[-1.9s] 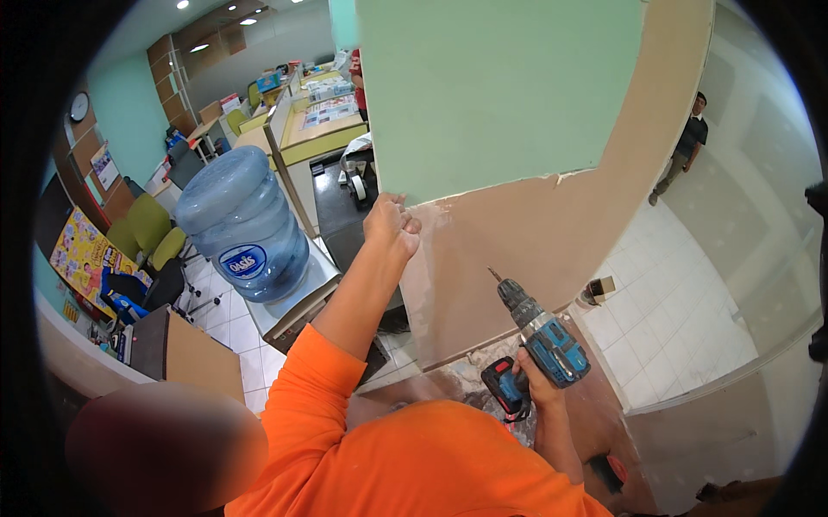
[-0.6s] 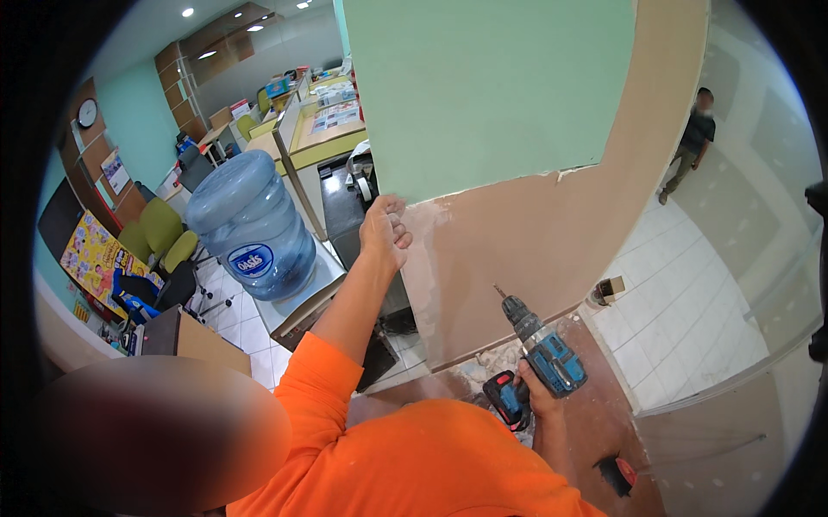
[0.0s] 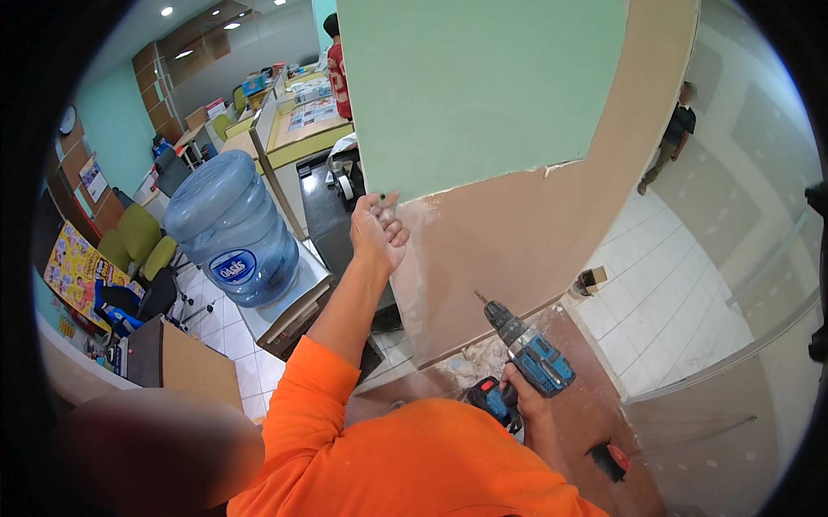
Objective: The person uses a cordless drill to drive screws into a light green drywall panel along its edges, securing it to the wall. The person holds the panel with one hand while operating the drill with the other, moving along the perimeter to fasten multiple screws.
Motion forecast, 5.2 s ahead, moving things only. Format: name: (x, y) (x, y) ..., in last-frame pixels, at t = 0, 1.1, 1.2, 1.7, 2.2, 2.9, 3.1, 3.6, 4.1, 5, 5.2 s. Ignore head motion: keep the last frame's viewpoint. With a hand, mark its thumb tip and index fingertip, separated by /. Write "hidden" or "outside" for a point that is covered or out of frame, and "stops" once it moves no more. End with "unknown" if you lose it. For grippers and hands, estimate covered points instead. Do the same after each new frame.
blue cordless drill: (528, 352) (528, 354) (527, 354) (527, 358) (520, 354) (508, 339) (509, 344) (505, 341) (495, 327) (480, 271) (486, 276)
small silver screw: hidden hidden hidden (446, 266) (437, 286) (433, 250) (433, 246) (433, 248) (420, 231) (408, 175) (411, 178)
left hand: (377, 190)/(394, 194) (389, 195)/(402, 198) (389, 194)/(402, 198) (449, 268)/(459, 276) (439, 290)/(448, 296) (428, 251)/(450, 254) (430, 248)/(449, 250) (429, 249)/(445, 254) (419, 235)/(440, 240) (400, 202)/(378, 176) (406, 203)/(394, 181)
right hand: (508, 367)/(509, 369) (508, 368)/(505, 371) (508, 368)/(506, 370) (505, 371)/(505, 366) (501, 365)/(505, 357) (482, 358)/(491, 342) (477, 362)/(492, 341) (471, 358)/(489, 338) (460, 341)/(466, 332) (441, 284)/(455, 277) (449, 289)/(458, 271)

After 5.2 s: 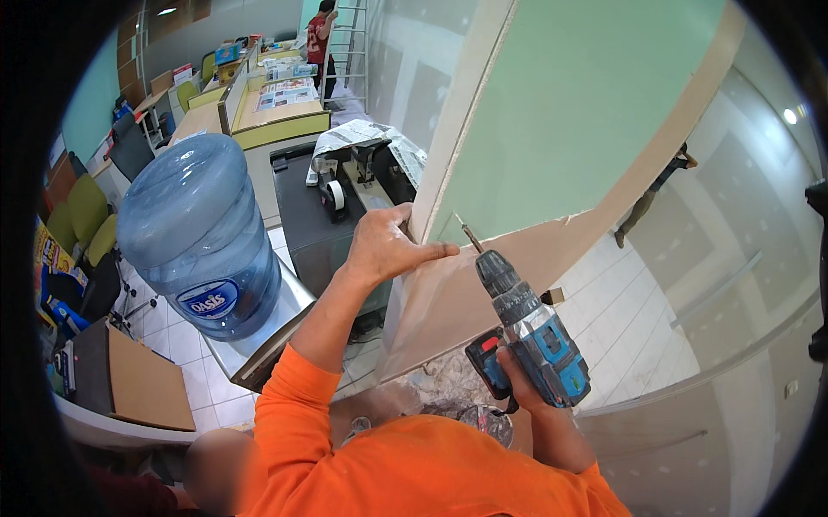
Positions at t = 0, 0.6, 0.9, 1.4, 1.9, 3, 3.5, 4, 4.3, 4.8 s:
blue cordless drill: (536, 340) (534, 342) (535, 351) (545, 361) (554, 362) (561, 355) stops
small silver screw: (458, 218) (454, 221) (455, 223) (462, 228) (466, 231) (470, 230) hidden hidden hidden hidden
left hand: (451, 248)/(428, 214) (448, 249)/(428, 222) (445, 252)/(431, 226) (452, 251)/(429, 234) (450, 253)/(428, 234) (451, 256)/(420, 240) (451, 256)/(424, 237) stops
right hand: (496, 351)/(505, 332) (495, 356)/(503, 334) (497, 359)/(513, 326) (507, 367)/(518, 341) (516, 373)/(528, 344) (522, 371)/(527, 348) (522, 370)/(528, 348) (528, 362)/(532, 347) (529, 369)/(538, 352) (519, 364)/(540, 347)

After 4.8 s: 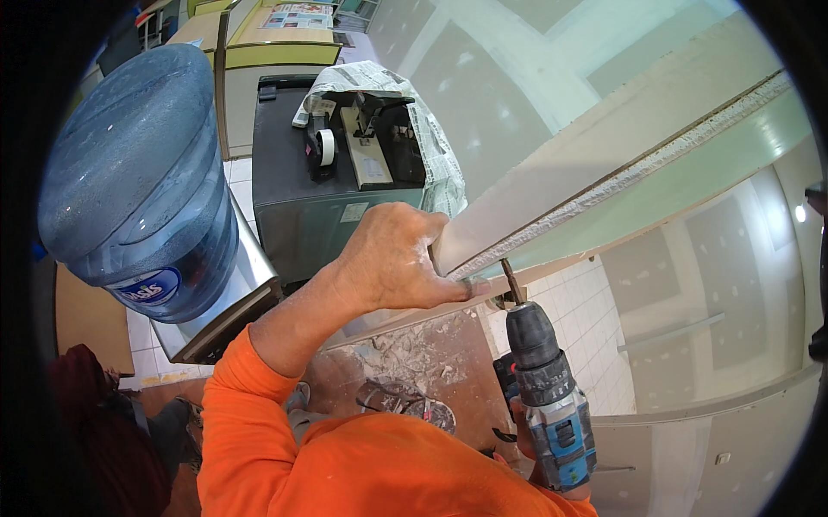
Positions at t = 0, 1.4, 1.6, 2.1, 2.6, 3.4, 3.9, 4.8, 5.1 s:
blue cordless drill: (550, 408) (548, 400) (547, 395) (533, 388) (536, 404) (508, 429) (496, 446) (487, 443) (484, 441)
left hand: (467, 288)/(441, 250) (476, 290)/(435, 247) (467, 285)/(451, 237) (471, 275)/(466, 223) (469, 242)/(461, 198) (353, 383)/(358, 383) (413, 368)/(419, 368) (439, 332)/(449, 346) (443, 331)/(450, 345)
right hand: (502, 406)/(528, 393) (506, 397)/(532, 387) (513, 396)/(529, 382) (507, 391)/(523, 377) (508, 415)/(517, 407) (488, 441)/(487, 438) (478, 458)/(482, 444) (460, 453)/(471, 439) (455, 449)/(464, 436)

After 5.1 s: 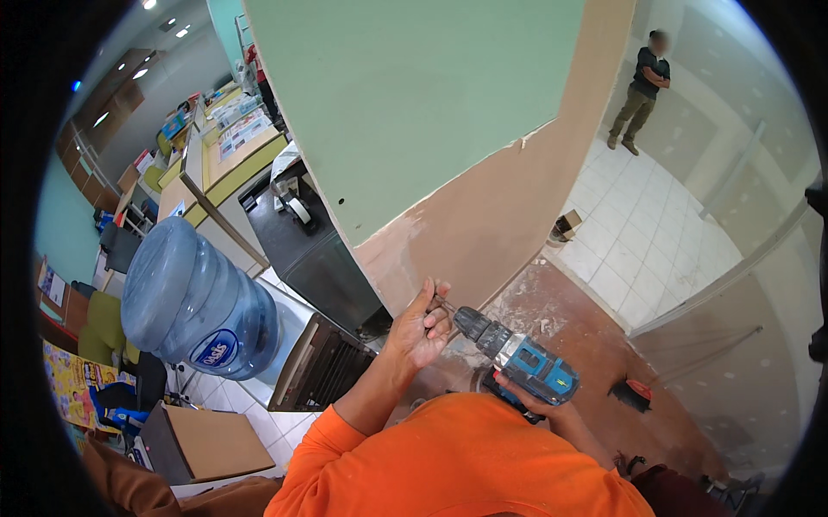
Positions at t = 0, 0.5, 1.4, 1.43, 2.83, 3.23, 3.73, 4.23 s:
blue cordless drill: (524, 362) (528, 370) (574, 350) (576, 349) (560, 259) (555, 235) (551, 230) (563, 232)
small black screw: (437, 297) (454, 293) (504, 265) (506, 265) (495, 176) (485, 162) stops
left hand: (421, 279)/(437, 287) (441, 274)/(454, 288) (499, 258)/(519, 267) (498, 259)/(519, 270) (364, 226)/(336, 211) (373, 231)/(339, 215) (370, 239)/(341, 223) (374, 242)/(343, 225)
right hand: (497, 381)/(501, 365) (499, 382)/(510, 372) (548, 367)/(547, 353) (550, 367)/(549, 353) (536, 273)/(540, 269) (531, 251)/(533, 249) (533, 249)/(534, 242) (543, 247)/(548, 232)

